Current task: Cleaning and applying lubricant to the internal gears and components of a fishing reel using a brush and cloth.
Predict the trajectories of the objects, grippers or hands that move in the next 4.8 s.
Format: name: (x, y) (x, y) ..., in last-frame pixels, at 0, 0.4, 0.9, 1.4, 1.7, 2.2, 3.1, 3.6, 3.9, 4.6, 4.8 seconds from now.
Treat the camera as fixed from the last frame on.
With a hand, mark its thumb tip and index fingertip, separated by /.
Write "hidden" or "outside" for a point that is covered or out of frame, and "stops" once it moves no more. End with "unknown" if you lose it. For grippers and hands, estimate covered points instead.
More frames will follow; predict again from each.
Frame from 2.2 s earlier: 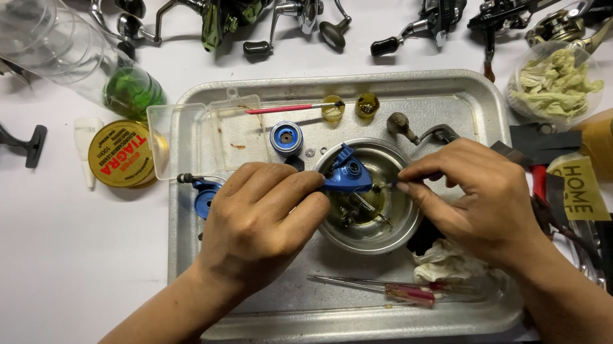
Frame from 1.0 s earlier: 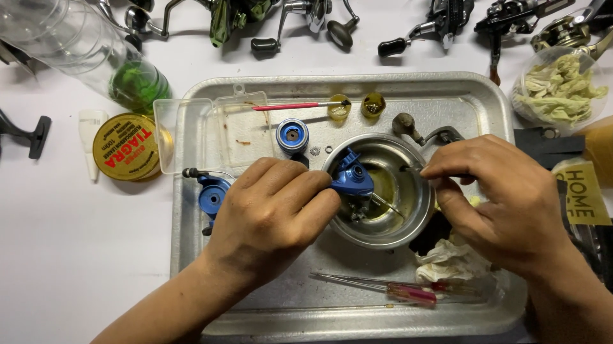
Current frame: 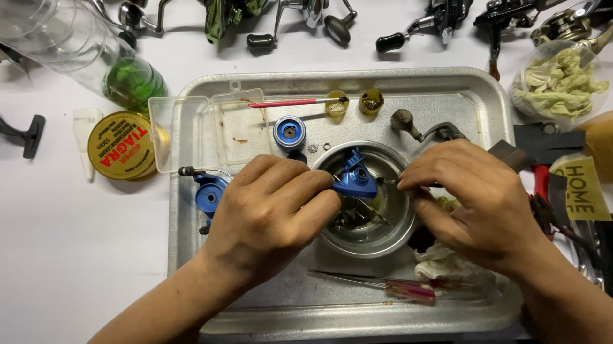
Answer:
blue fishing reel body: (355, 181) (361, 192) (361, 193) (375, 203) (382, 211) (381, 212) (382, 208) (381, 191) (362, 168) (359, 165) (359, 161)
blue-handled small brush: (412, 183) (401, 192) (430, 182) (414, 204) (409, 210) (391, 223) (432, 192) (448, 166) (420, 183) (411, 188) (426, 177)
left hand: (326, 175)/(318, 206) (329, 180)/(318, 211) (352, 218)/(331, 233) (360, 246)/(340, 248) (362, 262)/(350, 254) (364, 264)/(351, 258) (360, 260)/(345, 253) (335, 202)/(329, 217) (331, 201)/(311, 200) (330, 194)/(302, 184) (328, 191)/(297, 181)
right hand: (414, 190)/(405, 186) (417, 201)/(421, 199) (454, 177)/(470, 179) (428, 210)/(433, 208) (420, 222)/(421, 217) (410, 236)/(397, 231) (445, 193)/(450, 193) (461, 158)/(477, 162) (425, 182)/(430, 182) (413, 185)/(418, 181) (413, 176)/(425, 166)

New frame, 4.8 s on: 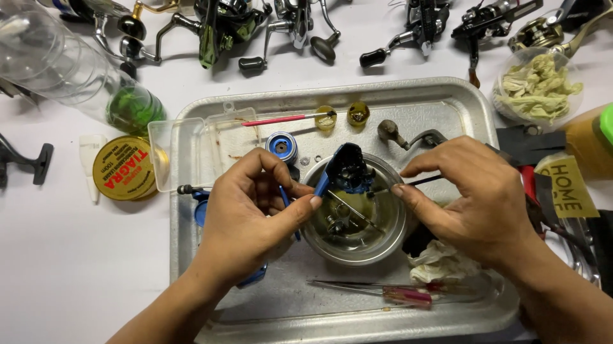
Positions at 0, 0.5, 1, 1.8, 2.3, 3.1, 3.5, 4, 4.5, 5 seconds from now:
blue fishing reel body: (345, 171) (356, 163) (356, 162) (384, 226) (354, 242) (353, 227) (352, 219) (345, 218) (346, 231) (350, 234)
crumpled white cloth: (442, 263) (442, 263) (433, 267) (431, 302) (374, 256) (345, 246) (368, 219) (361, 212) (372, 221) (369, 250)
left hand: (318, 201)/(288, 193) (320, 203)/(302, 183) (322, 209)/(302, 184) (334, 264)/(342, 256) (339, 318)/(353, 290) (327, 299)/(334, 293) (332, 237)/(307, 163) (364, 264)/(337, 176) (364, 280)/(346, 188) (368, 289)/(355, 198)
right hand: (398, 183)/(409, 173) (466, 233)/(477, 224) (455, 279)/(454, 276) (466, 316)/(463, 302) (390, 238)/(363, 223) (338, 255)/(326, 226) (367, 219)/(356, 205) (364, 214)/(357, 195) (376, 219)/(373, 221) (383, 262)/(372, 248)

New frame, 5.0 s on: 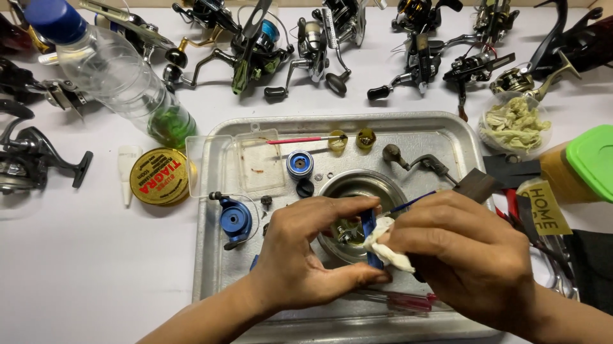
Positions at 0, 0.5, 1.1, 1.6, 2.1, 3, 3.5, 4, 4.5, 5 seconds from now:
blue fishing reel body: (371, 232) (372, 236) (371, 230) (352, 211) (360, 226) (353, 207) (355, 209) (362, 221) (355, 222) (385, 188)
crumpled white cloth: (387, 246) (392, 241) (386, 220) (385, 229) (387, 234) (398, 189) (390, 208) (383, 225) (381, 217) (396, 222)
left hand: (387, 279)/(375, 203) (386, 279)/(376, 203) (387, 268)/(375, 196) (368, 244)/(356, 178) (376, 263)/(364, 190) (363, 230)/(347, 214) (360, 230)/(352, 212) (363, 236)/(361, 212) (365, 235)/(362, 211) (336, 202)/(327, 199)
right hand: (401, 251)/(391, 243) (403, 255)/(389, 237) (383, 234)/(381, 216) (414, 239)/(391, 219) (399, 269)/(381, 238) (369, 221)/(366, 195) (374, 216)/(366, 203) (397, 208)/(361, 204) (392, 212)/(362, 191) (402, 274)/(376, 245)

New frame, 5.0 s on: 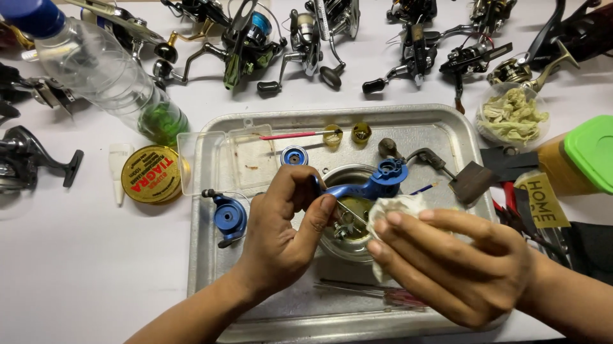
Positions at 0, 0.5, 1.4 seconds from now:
blue fishing reel body: (381, 183) (399, 187) (377, 211)
crumpled white cloth: (393, 218) (435, 192) (406, 177)
left hand: (331, 198)/(322, 195) (342, 209)/(344, 202) (358, 232)/(353, 213)
right hand: (399, 271)/(373, 241) (424, 195)/(425, 184) (412, 178)/(401, 167)

